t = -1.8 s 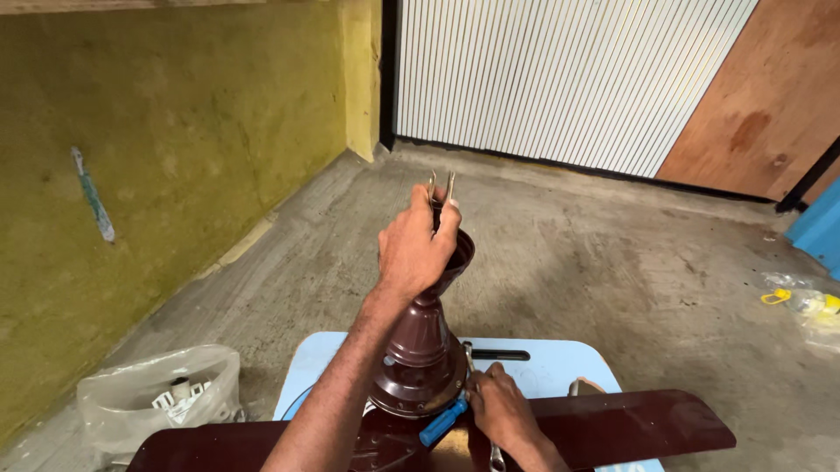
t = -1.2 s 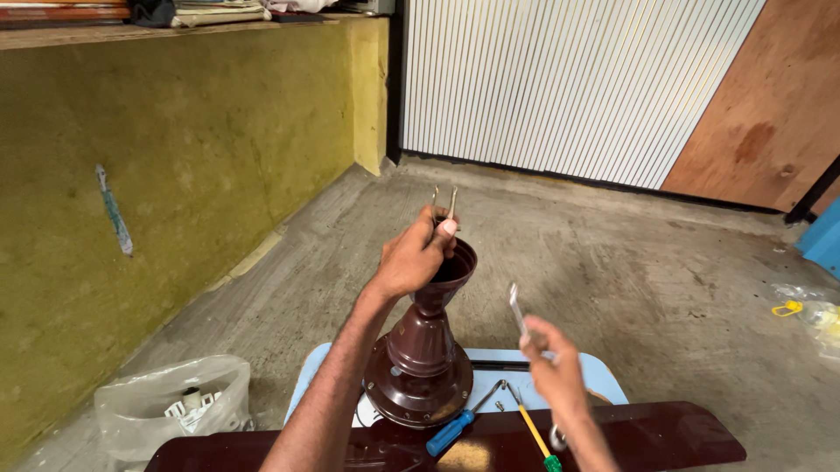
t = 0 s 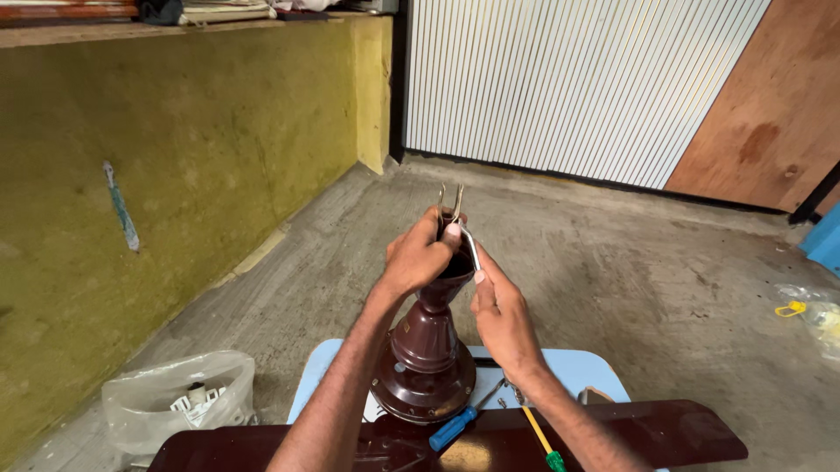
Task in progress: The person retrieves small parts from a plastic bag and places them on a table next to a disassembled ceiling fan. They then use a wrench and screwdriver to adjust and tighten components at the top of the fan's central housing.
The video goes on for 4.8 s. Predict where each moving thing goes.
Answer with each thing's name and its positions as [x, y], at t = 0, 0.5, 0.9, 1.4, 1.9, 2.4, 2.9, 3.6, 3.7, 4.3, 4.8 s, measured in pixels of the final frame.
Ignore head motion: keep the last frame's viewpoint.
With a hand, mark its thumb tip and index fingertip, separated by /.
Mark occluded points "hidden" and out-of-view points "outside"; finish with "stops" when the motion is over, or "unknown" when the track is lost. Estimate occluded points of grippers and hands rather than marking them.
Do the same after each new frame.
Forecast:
silver ring wrench: [491, 308] [535, 300] [588, 223] [562, 239] [570, 237] [556, 237] [519, 296] [535, 290] [535, 290] [522, 299] [515, 304]
left hand: [459, 225]/[453, 220] [461, 220]/[444, 223] [462, 220]/[440, 227] [462, 220]/[443, 224] [463, 220]/[444, 225] [466, 222]/[444, 225] [464, 224]/[445, 226] [464, 226]/[445, 224] [464, 226]/[446, 224] [464, 226]/[443, 223] [447, 211]/[442, 214]
right hand: [477, 274]/[474, 237] [514, 270]/[514, 275] [590, 218]/[594, 217] [564, 227]/[571, 236] [573, 222]/[580, 230] [549, 227]/[552, 233] [513, 304]/[523, 299] [599, 303]/[541, 288] [602, 285]/[534, 281] [463, 217]/[455, 237] [457, 225]/[456, 231]

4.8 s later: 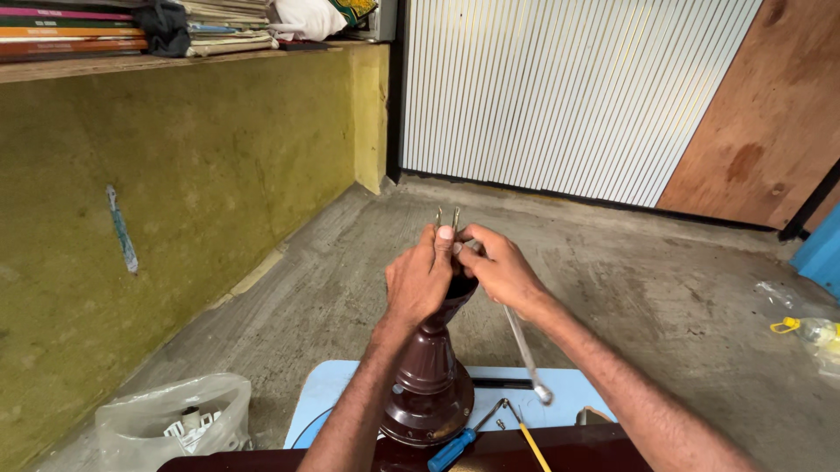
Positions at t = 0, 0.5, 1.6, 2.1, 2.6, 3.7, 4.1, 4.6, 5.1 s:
silver ring wrench: [513, 324] [522, 308] [514, 325] [510, 296] [510, 303] [512, 316] [512, 321] [514, 313] [521, 329]
left hand: [446, 232]/[441, 234] [439, 231]/[445, 238] [438, 230]/[450, 235] [438, 230]/[452, 237] [438, 229]/[447, 245] [441, 230]/[448, 243] [440, 232]/[453, 239] [434, 228]/[447, 238] [433, 227]/[440, 252]
right hand: [456, 245]/[454, 250] [450, 251]/[460, 264] [452, 252]/[463, 271] [451, 256]/[470, 275] [450, 258]/[474, 276] [464, 268]/[474, 272] [453, 251]/[464, 275] [460, 272]/[468, 275] [462, 271]/[464, 257]

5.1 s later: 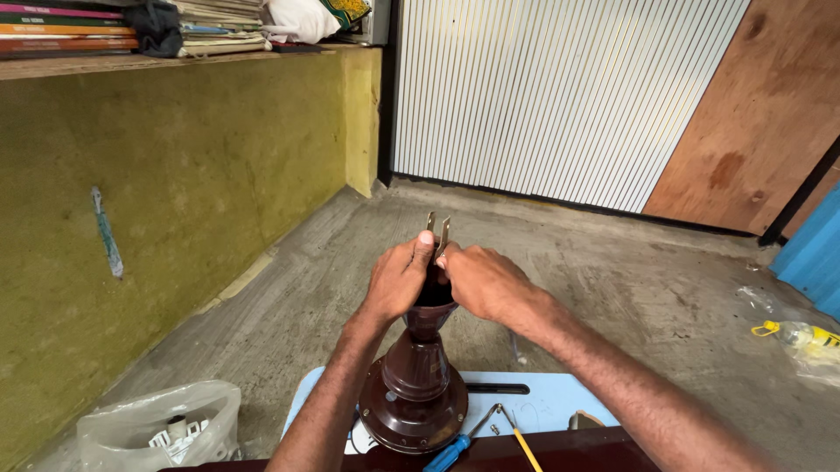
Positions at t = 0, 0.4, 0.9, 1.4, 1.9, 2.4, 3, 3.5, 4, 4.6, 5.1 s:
silver ring wrench: [512, 334] [507, 316] [487, 305] [497, 305] [496, 307] [489, 304] [488, 308] [491, 315] [493, 308] [493, 314] [501, 310]
left hand: [426, 233]/[432, 258] [429, 235]/[431, 248] [424, 240]/[423, 244] stops
right hand: [454, 277]/[456, 263] [447, 257]/[451, 272] [450, 265]/[460, 273] [453, 266]/[456, 272] [449, 259]/[457, 265] [449, 267]/[463, 267] [449, 267]/[459, 266] [448, 261]/[458, 262] [448, 267]/[459, 266] [446, 259]/[455, 263] [452, 260]/[455, 260]

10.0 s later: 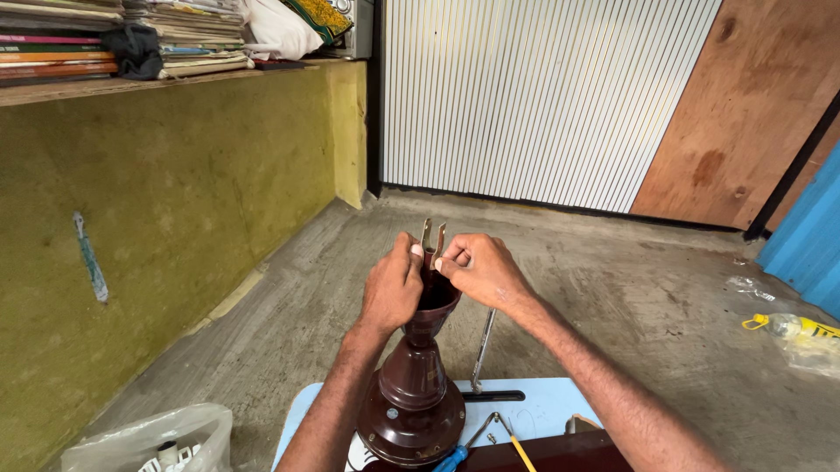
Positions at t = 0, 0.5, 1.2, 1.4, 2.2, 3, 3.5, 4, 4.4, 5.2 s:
left hand: [417, 249]/[413, 253] [418, 248]/[413, 254] [416, 247]/[413, 255] [417, 248]/[413, 253] [418, 248]/[414, 256] [418, 248]/[412, 256] [419, 249]/[410, 256] [427, 251]/[422, 250] [428, 254]/[420, 255] [439, 255]/[420, 266]

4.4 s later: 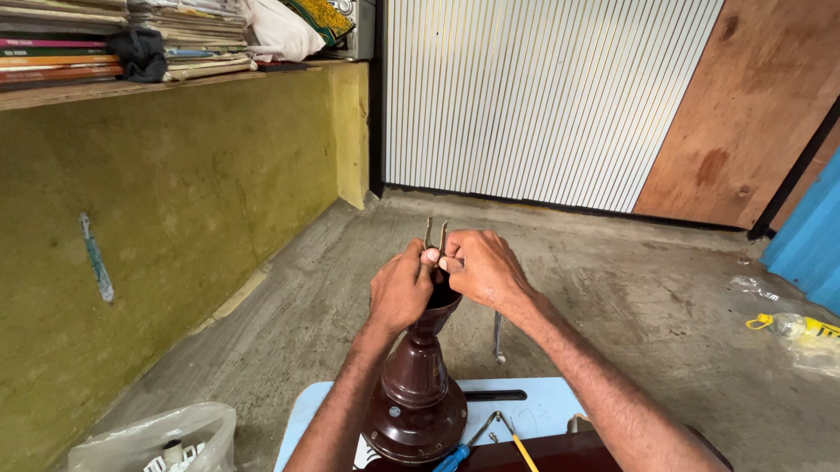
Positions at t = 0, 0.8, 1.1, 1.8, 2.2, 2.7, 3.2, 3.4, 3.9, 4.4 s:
silver ring wrench: [497, 319] [489, 326] [488, 333] [473, 339] [477, 330] [485, 331] [492, 335] [468, 331] [473, 331] [481, 332]
left hand: [432, 254]/[423, 255] [443, 255]/[424, 266] [440, 256]/[422, 264] [443, 259]/[433, 260] [436, 271]/[418, 250] [425, 252]/[420, 253] stops
right hand: [445, 267]/[452, 265] [451, 268]/[450, 263] [451, 276]/[448, 264] [447, 250]/[445, 270] [447, 259]/[445, 270] [443, 259]/[441, 273] stops

